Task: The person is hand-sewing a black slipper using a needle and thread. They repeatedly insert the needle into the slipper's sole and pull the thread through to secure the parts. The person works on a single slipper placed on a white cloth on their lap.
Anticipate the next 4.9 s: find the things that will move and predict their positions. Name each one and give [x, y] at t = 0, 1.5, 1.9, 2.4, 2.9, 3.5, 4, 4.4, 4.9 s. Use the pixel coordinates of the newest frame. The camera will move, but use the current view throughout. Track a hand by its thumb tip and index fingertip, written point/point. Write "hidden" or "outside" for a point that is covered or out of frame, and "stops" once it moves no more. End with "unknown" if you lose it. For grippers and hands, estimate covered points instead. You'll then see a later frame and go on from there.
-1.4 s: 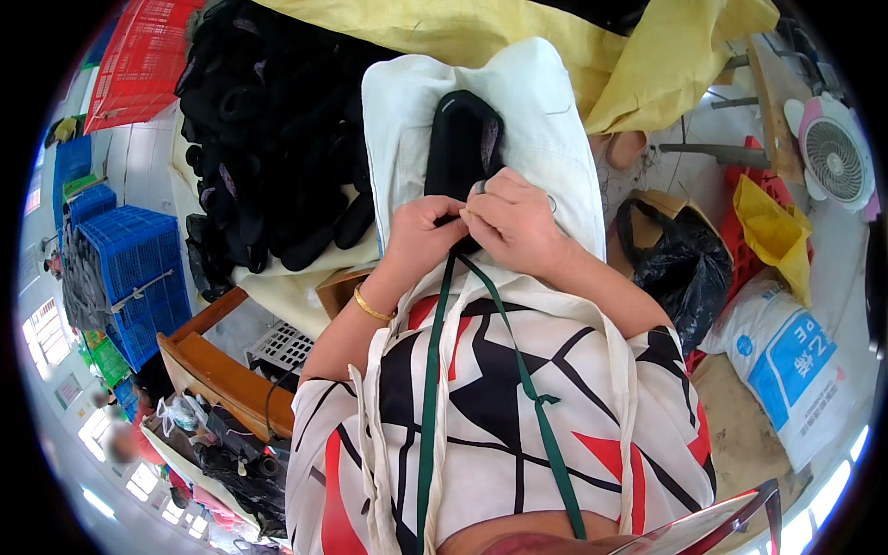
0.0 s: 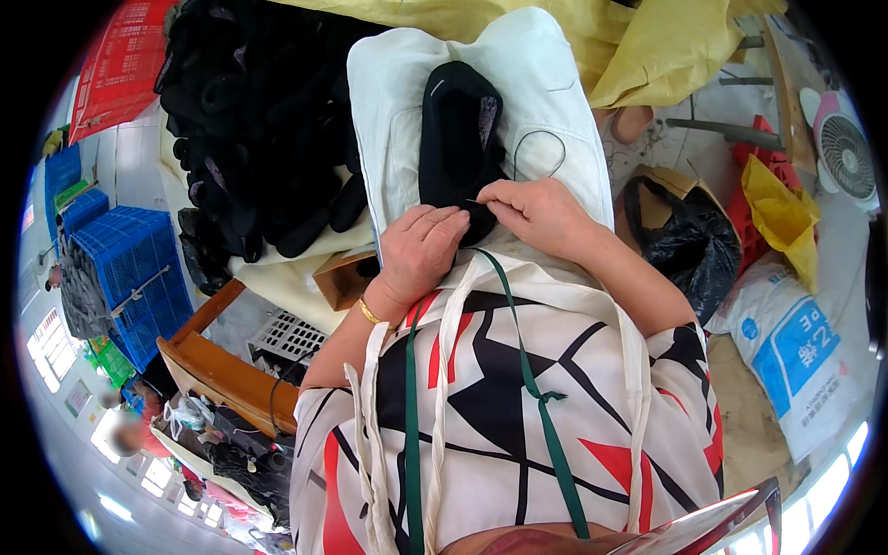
black slipper: [461, 142] [458, 147] [462, 147] [461, 143] [462, 141] [462, 141] [461, 139] [459, 139] [449, 159]
sewing needle with black thread: [473, 201] [484, 146] [652, 70] [467, 210] [471, 207] [470, 207] [456, 197] [454, 192] [431, 127]
left hand: [460, 223]/[462, 216] [454, 220]/[457, 209] [458, 219]/[460, 206] [455, 215]/[447, 204] [459, 215]/[451, 203] [460, 215]/[451, 207] [460, 219]/[459, 209] [457, 219]/[461, 210] [466, 222]/[471, 213]
right hand: [494, 207]/[487, 200] [489, 118]/[485, 133] [666, 61]/[660, 57] [483, 218]/[480, 211] [490, 217]/[488, 211] [489, 226]/[487, 215] [465, 201]/[470, 196] [465, 193]/[475, 189] [436, 134]/[446, 134]

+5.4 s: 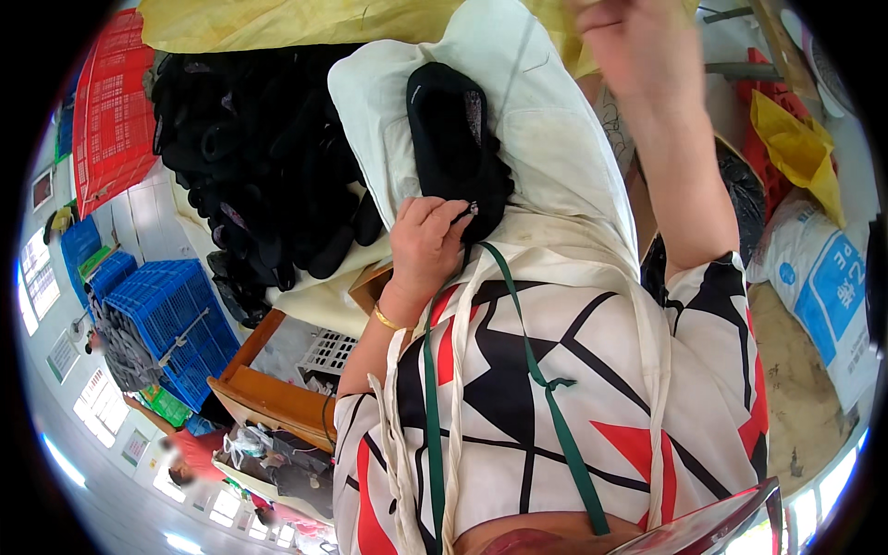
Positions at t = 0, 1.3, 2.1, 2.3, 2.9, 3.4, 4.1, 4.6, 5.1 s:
black slipper: [452, 146] [455, 148] [413, 180] [411, 175] [403, 170] [410, 170] stops
sewing needle with black thread: [580, 25] [465, 108] [581, 114] [538, 98] [395, 118] [397, 121] [428, 116] [383, 143] [425, 165]
left hand: [463, 216]/[465, 204] [467, 229]/[435, 216] [356, 117]/[364, 107] [351, 123]/[345, 134] [384, 165]/[370, 158] [388, 162]/[386, 159] [371, 133]/[384, 149] [377, 132]/[381, 151] [374, 147]/[372, 150]
right hand: outside [474, 134]/[476, 131] [594, 116]/[591, 109] [544, 105]/[540, 97] [404, 150]/[392, 135] [400, 163]/[414, 146] [437, 116]/[453, 114] [405, 76]/[417, 113] [452, 119]/[461, 150]

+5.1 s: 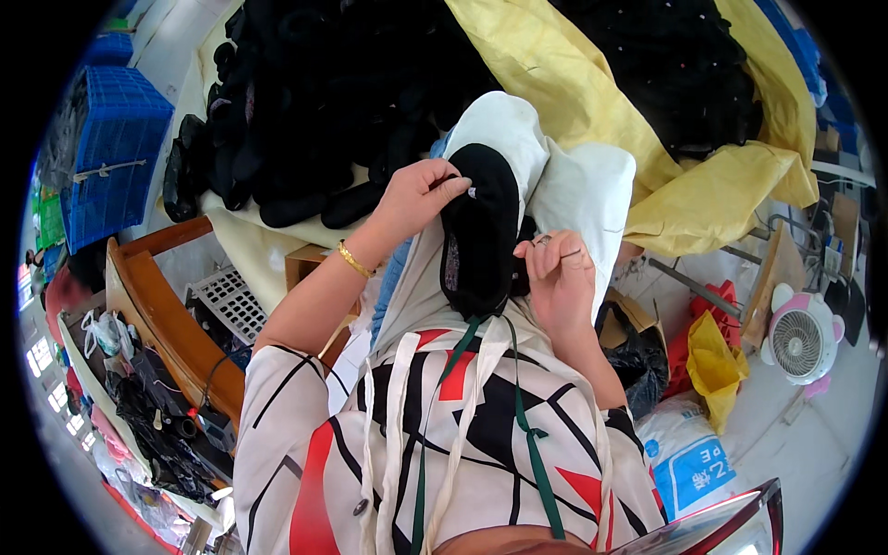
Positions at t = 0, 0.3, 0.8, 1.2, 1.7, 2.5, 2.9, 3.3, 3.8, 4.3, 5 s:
sewing needle with black thread: [516, 248] [569, 308] [550, 267] [480, 203] [473, 202] [472, 202] [468, 199] [481, 171] [610, 173] [547, 169] [516, 171]
left hand: [464, 186]/[457, 185] [470, 196]/[470, 185] [484, 186]/[464, 172] [465, 185]/[457, 188] [462, 184]/[453, 191] [466, 183]/[460, 189] [467, 181]/[464, 188] [471, 184]/[467, 191] [474, 184]/[467, 191] [478, 184]/[470, 176] [473, 201]/[485, 173]
right hand: [564, 238]/[551, 261] [584, 308]/[580, 312] [570, 258]/[567, 254] [488, 217]/[487, 218] [482, 217]/[483, 213] [480, 213]/[486, 211] [480, 206]/[487, 204] [495, 178]/[496, 179] [624, 168]/[612, 181] [557, 194]/[557, 177] [545, 147]/[532, 164]

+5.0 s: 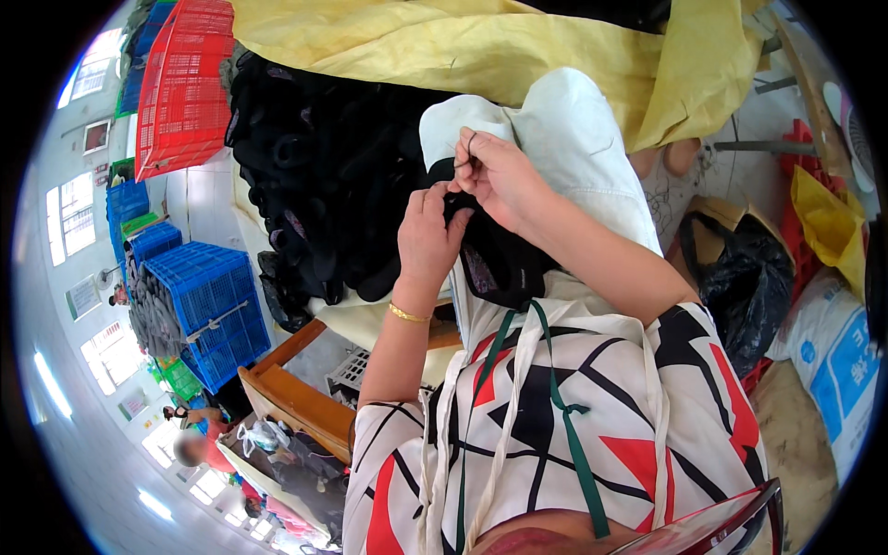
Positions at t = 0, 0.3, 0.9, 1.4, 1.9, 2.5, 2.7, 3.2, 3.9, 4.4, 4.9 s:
black slipper: [490, 241] [466, 246] [522, 285] [527, 283] [520, 285] [520, 281] [521, 283] [528, 273] [526, 286] [523, 296] [517, 294]
sewing needle with black thread: [455, 169] [469, 201] [570, 230] [629, 218] [529, 227] [607, 180] [687, 171] [712, 176] [583, 223] [557, 232] [532, 241]
left hand: [463, 208]/[451, 182] [457, 199]/[465, 171] [528, 229]/[522, 227] [530, 253]/[519, 256] [520, 239]/[517, 240] [513, 240]/[514, 246] [510, 243]/[511, 252] [536, 241]/[513, 240] [523, 229]/[519, 221] [535, 240]/[538, 248] [524, 241]/[523, 245]
right hand: [464, 132]/[462, 154] [490, 189]/[494, 219] [576, 234]/[579, 228] [628, 219]/[627, 205] [547, 233]/[548, 229] [619, 162]/[617, 171] [706, 155]/[708, 165] [729, 166]/[729, 180] [595, 231]/[594, 216] [564, 245]/[562, 236] [550, 240]/[550, 237]

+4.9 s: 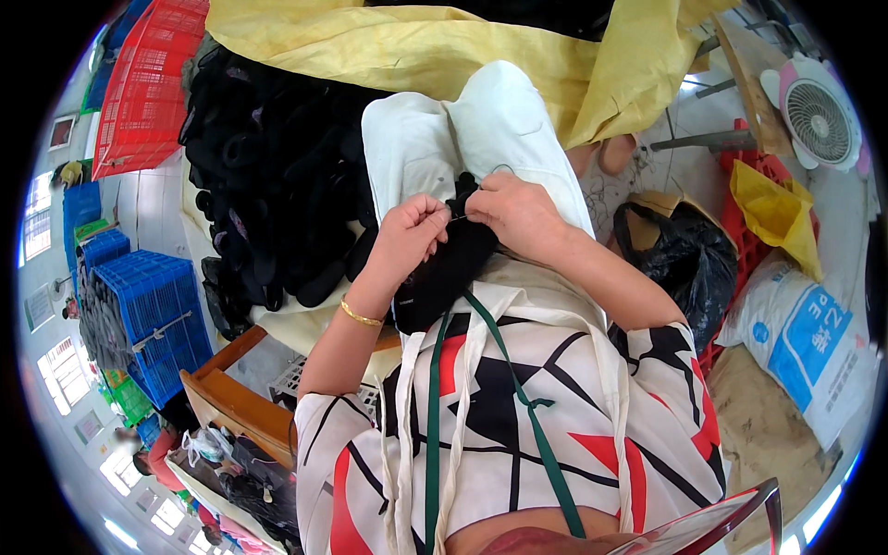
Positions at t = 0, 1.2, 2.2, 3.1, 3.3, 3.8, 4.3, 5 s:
sewing needle with black thread: [461, 216] [628, 147] [480, 192] hidden hidden hidden hidden [504, 232]
small scissors on green strap: hidden hidden hidden [509, 246] [471, 231] [475, 214] [477, 214] [497, 262]
left hand: [452, 216]/[452, 222] [457, 211]/[450, 211] [452, 191]/[450, 198] [448, 200]/[449, 209] [452, 203]/[453, 211] [458, 205]/[460, 213] [459, 206]/[461, 213] [459, 219]/[456, 235]
right hand: [477, 215]/[478, 212] [658, 131]/[654, 137] [500, 200]/[498, 196] [517, 263]/[514, 251] [485, 253]/[494, 236] [476, 227]/[498, 218] [477, 226]/[496, 219] [510, 235]/[519, 227]

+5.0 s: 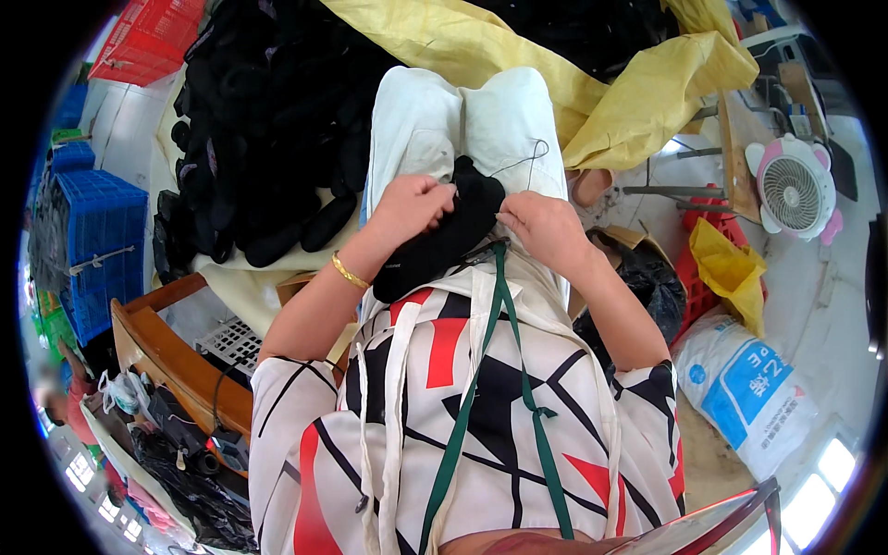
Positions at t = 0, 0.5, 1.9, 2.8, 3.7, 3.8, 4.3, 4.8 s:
black slipper: [444, 239] [427, 182] [432, 182] hidden hidden hidden hidden hidden
sewing needle with black thread: [497, 215] [564, 179] hidden [563, 171] [497, 181] [497, 183] hidden hidden
small black bow with silver center: hidden hidden hidden [464, 173] [466, 183] [468, 188] [436, 203] hidden
left hand: [456, 193]/[447, 209] [451, 214]/[446, 208] [441, 211]/[431, 202] [462, 171]/[464, 160] [448, 176]/[450, 172] [445, 178]/[450, 167] [448, 228]/[451, 224] [449, 272]/[450, 265]
right hand: [503, 219]/[511, 214] [556, 186]/[553, 184] [473, 192]/[478, 196] [573, 162]/[562, 176] [488, 190]/[488, 181] [487, 193]/[487, 189] [625, 192]/[636, 169] [646, 189]/[655, 164]

